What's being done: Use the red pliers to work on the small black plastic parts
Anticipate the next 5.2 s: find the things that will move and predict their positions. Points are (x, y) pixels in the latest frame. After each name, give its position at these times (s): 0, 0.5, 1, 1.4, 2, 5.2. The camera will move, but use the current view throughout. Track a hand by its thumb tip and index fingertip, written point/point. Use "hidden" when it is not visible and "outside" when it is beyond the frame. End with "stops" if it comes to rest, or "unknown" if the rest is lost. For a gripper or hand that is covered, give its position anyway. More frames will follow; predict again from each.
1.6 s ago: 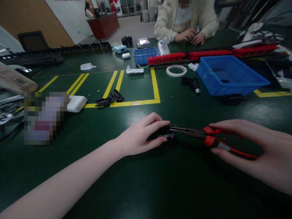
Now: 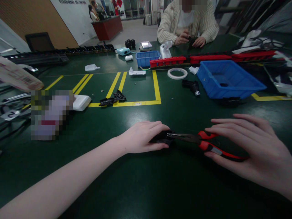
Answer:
left hand: (167, 148)/(170, 132) (166, 148)/(169, 132) (167, 148)/(168, 134) (167, 149)/(168, 135) (167, 148)/(168, 135) (168, 145)/(164, 135)

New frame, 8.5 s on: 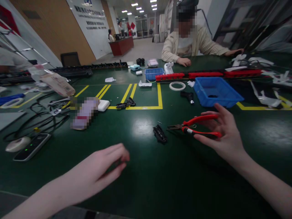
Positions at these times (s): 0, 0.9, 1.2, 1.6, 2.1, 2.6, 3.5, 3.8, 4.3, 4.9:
red needle-nose pliers: (188, 128) (196, 127) (196, 129) (192, 139) (192, 138) (192, 138) (193, 148) (192, 158) (193, 144) (197, 136)
small black plastic part: (160, 134) (157, 136) (157, 136) (157, 139) (159, 142) (159, 142) (160, 138) stops
left hand: (131, 159)/(136, 156) (163, 144)/(167, 128) (164, 145)/(162, 135) (166, 149)/(163, 139) (168, 152)/(165, 141) (168, 154)/(167, 140) (166, 147)/(168, 135) stops
right hand: (196, 135)/(212, 106) (204, 127)/(209, 113) (206, 131)/(209, 118) (205, 140)/(203, 125) (204, 137)/(204, 125) (203, 138)/(206, 125) (207, 169)/(221, 144) (222, 175)/(229, 163) (208, 159)/(219, 136) (212, 139)/(216, 124)

